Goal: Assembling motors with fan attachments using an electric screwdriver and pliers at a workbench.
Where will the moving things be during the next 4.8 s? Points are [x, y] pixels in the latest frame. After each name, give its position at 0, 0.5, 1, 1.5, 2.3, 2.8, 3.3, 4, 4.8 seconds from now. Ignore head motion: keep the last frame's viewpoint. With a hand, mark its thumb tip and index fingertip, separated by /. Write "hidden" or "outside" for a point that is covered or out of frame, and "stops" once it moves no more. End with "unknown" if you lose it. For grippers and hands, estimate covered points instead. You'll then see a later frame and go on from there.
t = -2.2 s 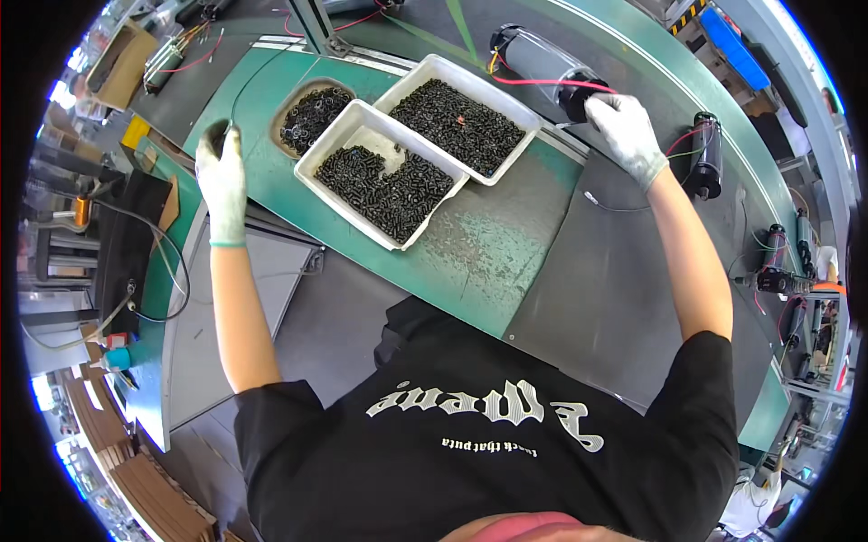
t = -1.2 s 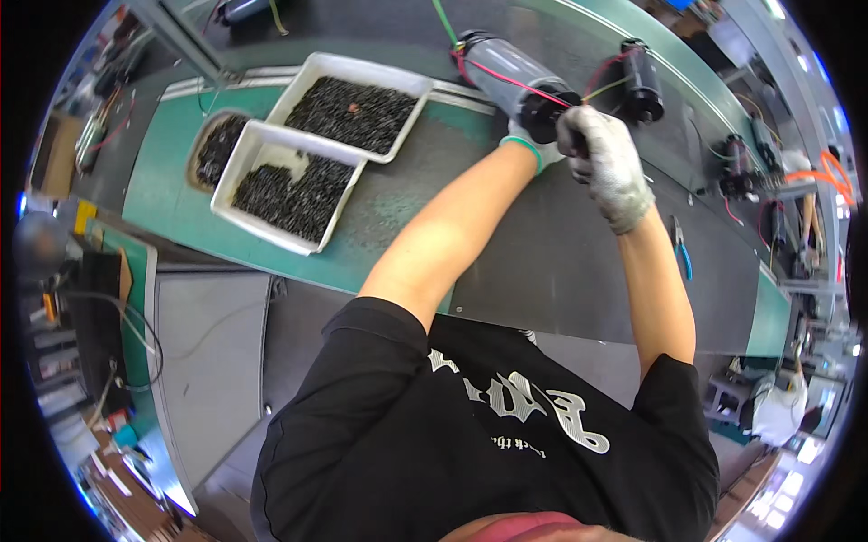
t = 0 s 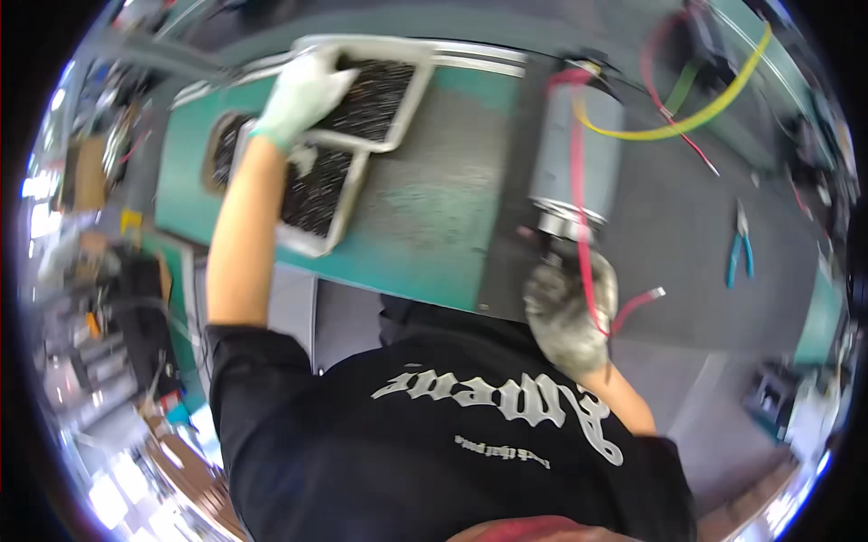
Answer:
grey cylindrical motor with wires: [576, 152] [571, 143] [571, 143] [571, 143] [571, 143] [571, 165] [584, 173] [596, 174] [604, 162]
power screwdriver: [808, 176] [808, 176] [818, 190] [730, 309] [572, 337] [621, 319] [630, 307] [628, 280] [713, 271]
left hand: [347, 71]/[342, 56] [329, 75]/[328, 55] [330, 69]/[319, 58] [412, 152]/[465, 130] [537, 264]/[548, 306] [546, 235]/[562, 242] [563, 241]/[572, 236] [581, 245]/[574, 232] [529, 269]/[519, 254]
right hand: [591, 246]/[559, 238] [798, 294]/[792, 273] [817, 175]/[816, 157] [803, 245]/[796, 198] [735, 311]/[744, 259] [741, 285]/[733, 237] [750, 274]/[742, 229] [708, 212]/[693, 171] [760, 251]/[759, 226]

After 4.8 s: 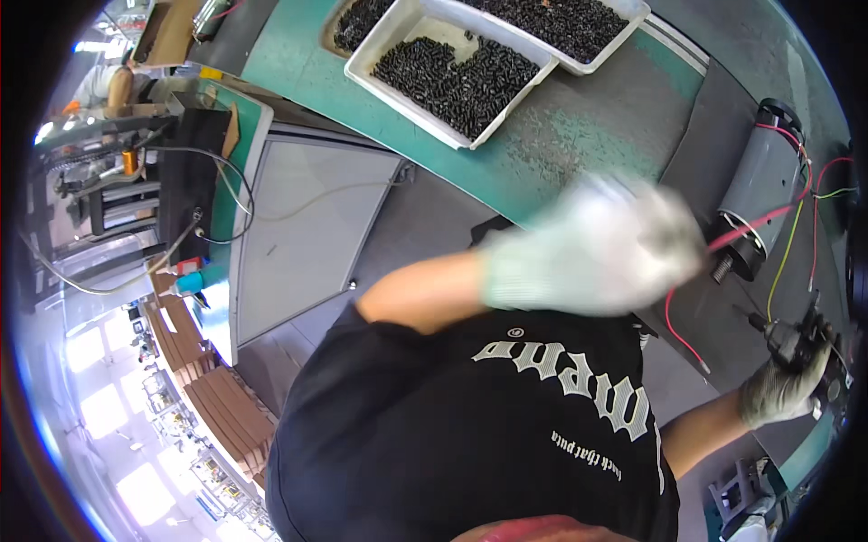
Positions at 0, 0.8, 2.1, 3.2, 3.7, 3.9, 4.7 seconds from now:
grey cylindrical motor with wires: [759, 190] [759, 190] [759, 190] [746, 221] [762, 210] [767, 223] [770, 193]
power screwdriver: [800, 346] [800, 377] [790, 405] [802, 332] [816, 354] hidden hidden
blue-handled pliers: [817, 328] [817, 328] [817, 328] [817, 328] [817, 328] [817, 328] [816, 350]
left hand: [676, 264]/[666, 245] [432, 24]/outside [734, 329]/[702, 359] [722, 266]/[729, 291] [732, 295]/[728, 305] [738, 300]/[732, 300] [355, 8]/[347, 5]
right hand: [824, 352]/[830, 331] [797, 368]/[815, 349] unknown

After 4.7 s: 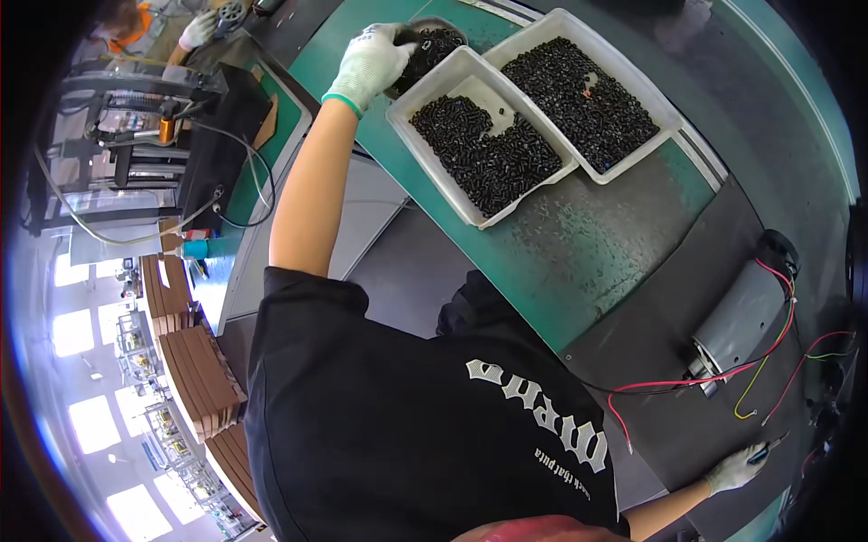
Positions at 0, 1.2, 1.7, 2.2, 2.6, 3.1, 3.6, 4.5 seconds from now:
blue-handled pliers: [764, 451] [762, 450] [762, 450] [761, 449] [759, 449] [765, 462] [768, 437] [814, 348]
left hand: [413, 42]/[407, 34] [399, 27]/[400, 26] [420, 46]/[416, 40] [421, 37]/[417, 30] [410, 32]/[410, 27] [468, 52]/[485, 49] [772, 364]/[772, 356] [772, 239]/[758, 206]
right hand: [762, 444]/[770, 448] [760, 441]/[764, 448] [760, 441]/[764, 447] [760, 440]/[765, 446] [759, 438]/[764, 445] [758, 456]/[773, 457] [757, 427]/[802, 405] [792, 350]/[797, 336]

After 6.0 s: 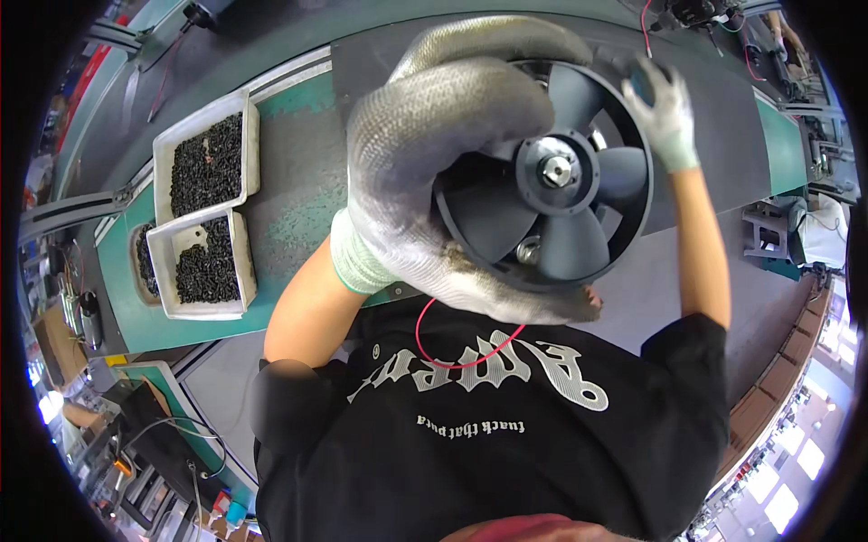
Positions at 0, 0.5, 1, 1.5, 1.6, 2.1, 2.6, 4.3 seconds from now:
grey cylindrical motor with wires: [545, 176] outside outside stops
grey cylindrical motor with wires: [212, 9] [212, 9] outside outside outside [282, 87] [397, 72] [402, 134]
blue-handled pliers: [640, 84] [634, 86] [626, 88] [615, 90] stops
left hand: [560, 286]/[583, 104] [467, 380]/[470, 321] [165, 389]/[168, 384] [164, 338]/[164, 358] [163, 321]/[162, 341] [123, 337]/[115, 338] [198, 157]/[192, 147] [387, 192]/[431, 172]
right hand: [632, 89]/[646, 59] outside [188, 18]/[188, 31] [204, 5]/[204, 1] outside [419, 94]/[440, 121] [505, 144]/[519, 176] unknown

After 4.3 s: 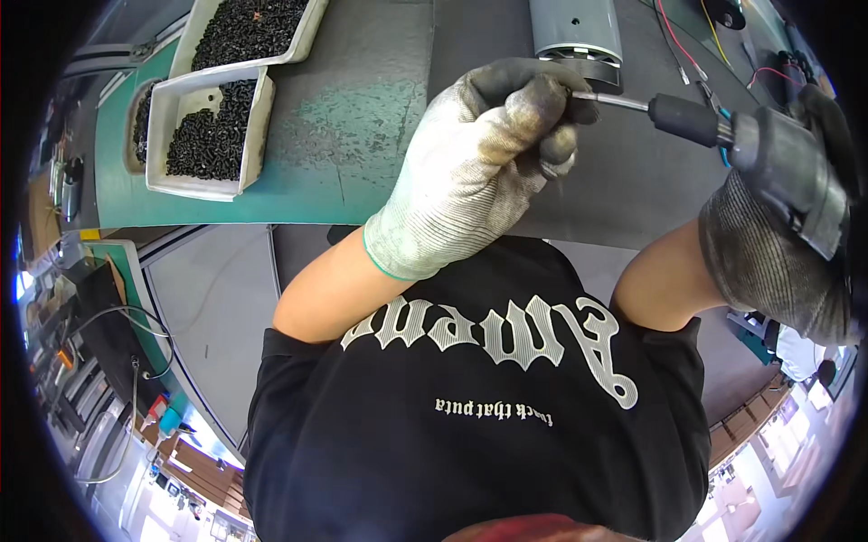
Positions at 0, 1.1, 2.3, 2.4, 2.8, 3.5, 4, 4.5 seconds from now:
grey cylindrical motor with wires: [575, 30] [568, 42] [580, 18] [565, 3] [574, 35] stops
power screwdriver: hidden [740, 126] [770, 145] [760, 134] [750, 150] [775, 193] [768, 198] [781, 180]
left hand: [532, 78]/[576, 86] [559, 99]/[585, 109] [605, 122]/[584, 118] [600, 123]/[572, 111] [200, 98]/[189, 98] [552, 135]/[547, 111] [601, 143]/[589, 153] [608, 119]/[602, 149]

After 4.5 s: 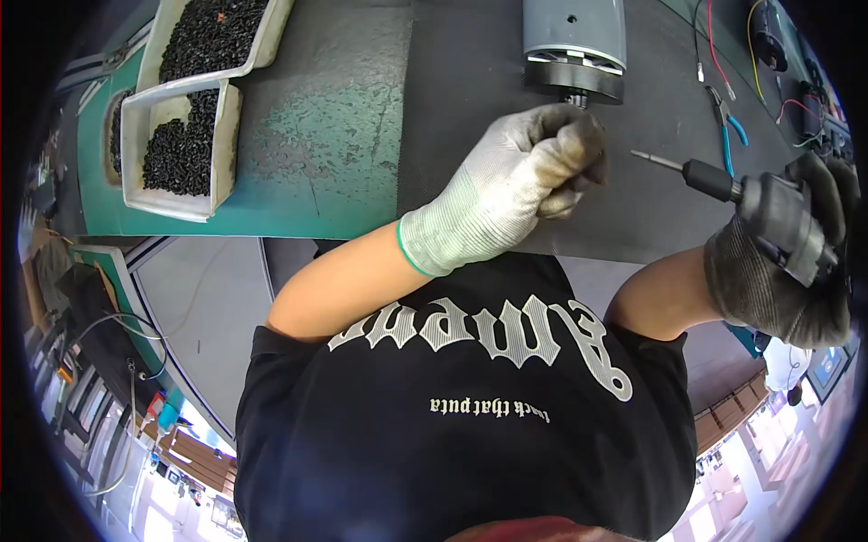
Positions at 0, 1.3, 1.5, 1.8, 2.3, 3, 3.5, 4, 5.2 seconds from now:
grey cylindrical motor with wires: [574, 34] [574, 34] [574, 34] [572, 34] [571, 33] [574, 22] outside stops
power screwdriver: [791, 228] [759, 197] [744, 187] [739, 135] [717, 122] [823, 175] hidden hidden hidden
left hand: [605, 144]/[596, 167] [604, 118]/[597, 156] [577, 122]/[588, 169] [573, 112]/[591, 132] [588, 127]/[586, 152] [572, 124]/[545, 125] [190, 162]/[195, 158] [119, 121]/[112, 120] [99, 139]/[103, 139]

